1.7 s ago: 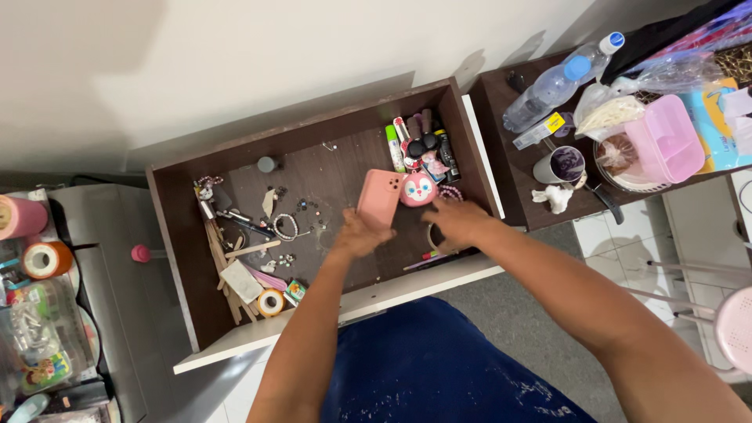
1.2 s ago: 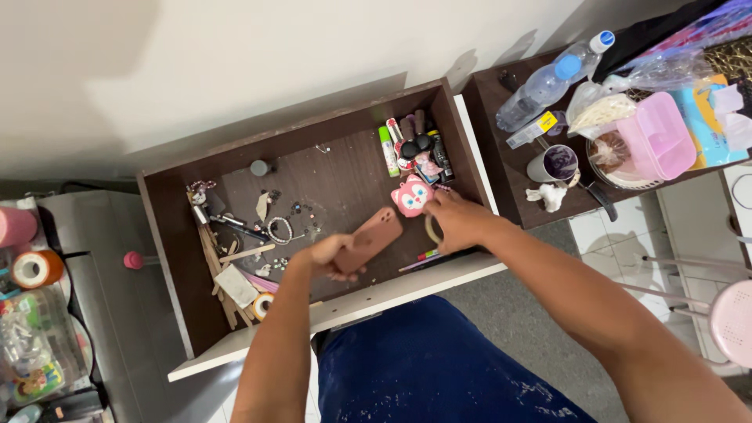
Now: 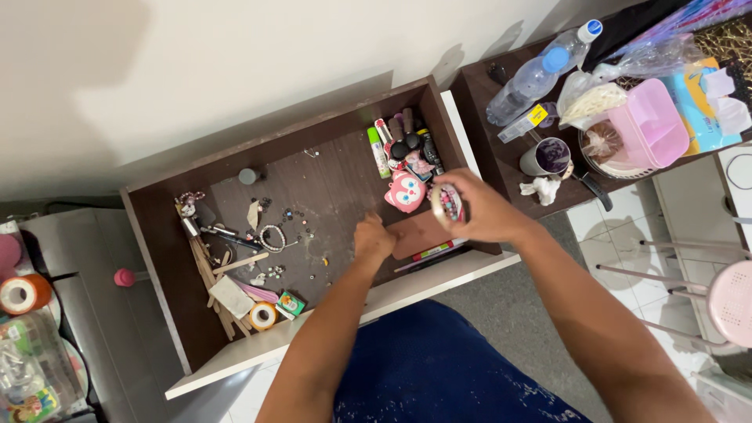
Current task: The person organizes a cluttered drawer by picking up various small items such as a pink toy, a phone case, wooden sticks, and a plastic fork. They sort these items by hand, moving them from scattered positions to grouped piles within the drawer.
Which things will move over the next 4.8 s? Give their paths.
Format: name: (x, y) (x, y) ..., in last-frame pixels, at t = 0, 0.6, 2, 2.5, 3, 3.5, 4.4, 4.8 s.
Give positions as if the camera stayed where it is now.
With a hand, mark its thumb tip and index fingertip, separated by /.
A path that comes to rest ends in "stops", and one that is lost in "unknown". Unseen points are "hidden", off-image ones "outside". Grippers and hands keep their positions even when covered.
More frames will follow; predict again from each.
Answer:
thin brown tape ring: (447, 206) (432, 224) (445, 215) stops
pink bead bracelet: (451, 202) (439, 189) (449, 189) stops
small clear plastic box: (231, 296) (231, 296) hidden (217, 296) (108, 267) (77, 294) (191, 266) (183, 273)
left hand: (398, 235)/(374, 220) (377, 240)/(380, 231) (223, 289)/(218, 273) (206, 285)/(219, 275) (123, 274)/(118, 255) (97, 289)/(93, 273) (208, 267)/(204, 246) (200, 277)/(195, 263)
right hand: (447, 227)/(437, 180) (431, 223)/(412, 208) (267, 281)/(256, 271) (255, 275)/(253, 271) (226, 263)/(221, 253) (223, 271)/(216, 265) (223, 254)/(203, 257) (192, 228)/(191, 215)

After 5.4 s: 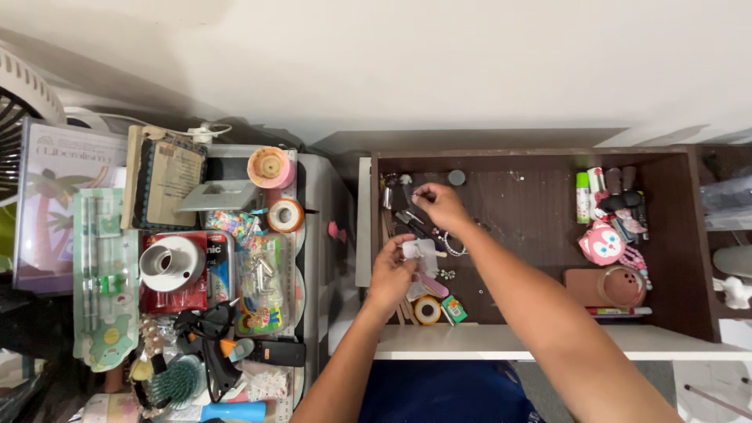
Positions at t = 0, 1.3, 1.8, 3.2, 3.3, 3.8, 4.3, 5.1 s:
small clear plastic box: (418, 250) (515, 250) (601, 284) (679, 310) (676, 308) (662, 303) (647, 298) (647, 298)
bunch of wooden sticks: (404, 310) (404, 310) (404, 310) (404, 310) (404, 310) (404, 310) (401, 260) (398, 240)
left hand: (413, 262)/(412, 239) (497, 259)/(501, 252) (601, 293)/(591, 269) (663, 306)/(665, 290) (662, 309)/(662, 291) (602, 284)/(599, 268) (416, 277)/(413, 272) (418, 269)/(399, 238)
right hand: (414, 199)/(415, 196) (529, 252)/(518, 234) (615, 288)/(608, 269) outside outside (646, 295)/(637, 279) (502, 283)/(496, 270) (464, 255)/(460, 246)

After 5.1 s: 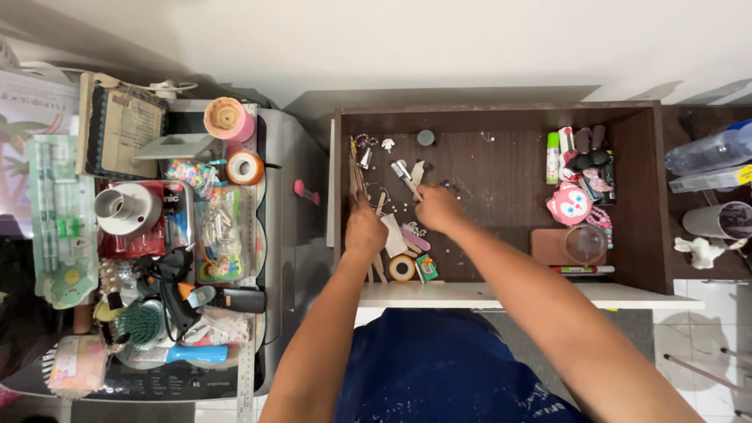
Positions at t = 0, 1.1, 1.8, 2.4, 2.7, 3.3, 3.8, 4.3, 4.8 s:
bunch of wooden sticks: (358, 194) (390, 184) (392, 182) (383, 190) (412, 202) (399, 195) (386, 186) (334, 203) (325, 214)
patterned pencil: (354, 159) (393, 158) (395, 162) (399, 174) stops
left hand: (376, 220)/(357, 190) (399, 192)/(381, 173) (399, 185)/(385, 179) (394, 186)/(396, 193) (424, 187)/(433, 189) (399, 178)/(404, 181) (396, 173)/(405, 193) (327, 196)/(353, 215) (318, 211)/(342, 224)
right hand: (421, 207)/(417, 199) (442, 209)/(441, 205) (451, 212)/(450, 207) (463, 197)/(453, 191) (424, 203)/(421, 197) (447, 201)/(425, 208) (439, 203)/(414, 190) (384, 246)/(368, 236) (377, 253)/(369, 254)

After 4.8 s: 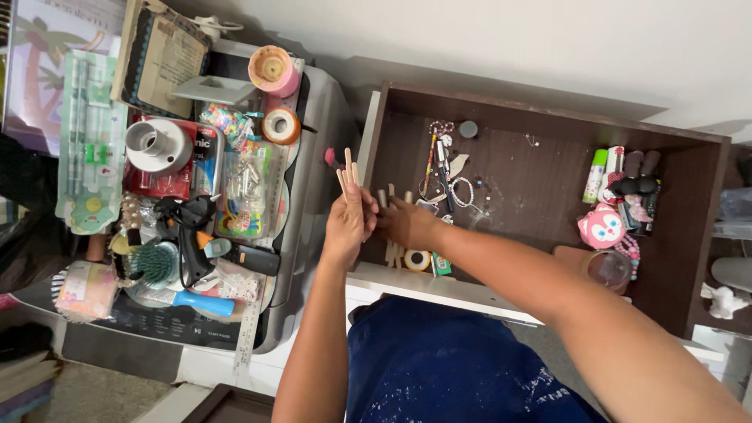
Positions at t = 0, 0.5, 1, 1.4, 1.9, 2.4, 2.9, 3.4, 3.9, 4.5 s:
bunch of wooden sticks: (351, 188) (359, 187) (401, 187) (471, 195) (476, 218) (473, 223) (472, 242) (460, 243) (454, 177) (463, 187)
left hand: (349, 184)/(369, 203) (360, 186)/(378, 203) (413, 191)/(421, 200) (470, 198)/(479, 197) (479, 223)/(474, 236) (482, 224)/(477, 236) (488, 250)/(488, 247) (492, 250)/(472, 252) (471, 163)/(467, 184) (488, 175)/(482, 191)
right hand: (394, 237)/(385, 236) (409, 236)/(403, 231) (440, 192)/(434, 186) (472, 193)/(463, 189) (479, 202)/(490, 165) (511, 168)/(500, 162) (478, 196)/(466, 187) (482, 218)/(466, 208) (511, 190)/(485, 188) (504, 200)/(475, 192)

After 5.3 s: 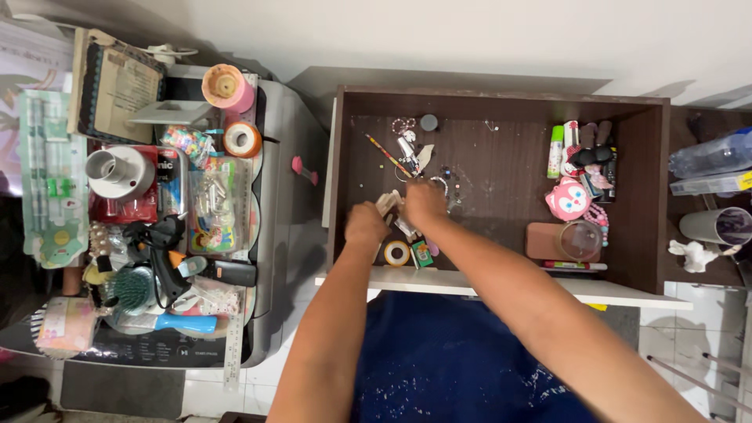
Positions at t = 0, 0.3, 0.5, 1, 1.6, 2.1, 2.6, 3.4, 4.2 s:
bunch of wooden sticks: (378, 213) (383, 211) (378, 212) (372, 201) (404, 193) (418, 203) (433, 230) (430, 244) (401, 187)
small whitish plastic packet: (405, 224) (413, 226) (418, 227) (450, 220) stops
left hand: (386, 231)/(374, 219) (383, 222)/(377, 215) (385, 215)/(379, 213) (392, 203)/(385, 208) (412, 174)/(424, 190) (432, 189)/(437, 193) (453, 220)/(451, 225) (455, 239)/(450, 245) (409, 149)/(413, 174)
right hand: (401, 204)/(410, 193) (407, 204)/(414, 196) (413, 205)/(416, 200) (412, 204)/(419, 198) (414, 188)/(415, 181) (433, 206)/(432, 188) (446, 190)/(438, 171) (438, 208)/(422, 198) (412, 230)/(412, 208)

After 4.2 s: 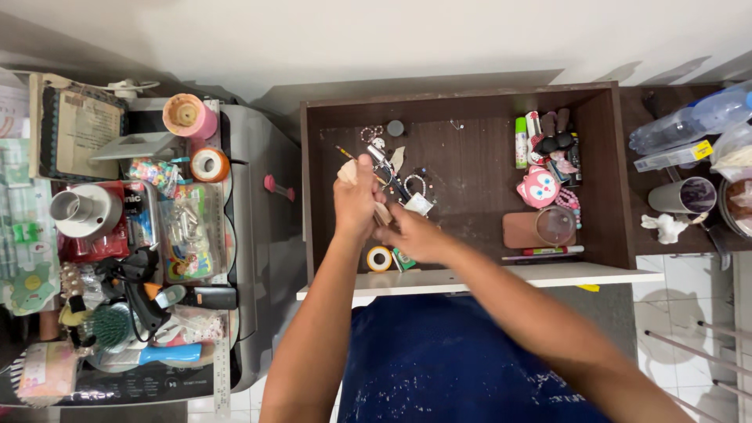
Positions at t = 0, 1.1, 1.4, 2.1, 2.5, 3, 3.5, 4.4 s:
bunch of wooden sticks: (362, 193) (339, 210) (334, 216) (340, 229) (355, 232) (355, 232) (370, 221) (418, 212)
left hand: (363, 155)/(371, 179) (335, 175)/(340, 203) (334, 182)/(336, 206) (357, 201)/(356, 220) (380, 234)/(377, 237) (367, 230)/(356, 234) (398, 219)/(397, 222) (424, 228)/(424, 187)
right hand: (378, 233)/(378, 212) (410, 249)/(420, 241) (408, 257)/(416, 256) (387, 230)/(383, 230) (389, 217)/(385, 216) (400, 242)/(399, 238) (404, 216)/(404, 211) (415, 222)/(410, 204)

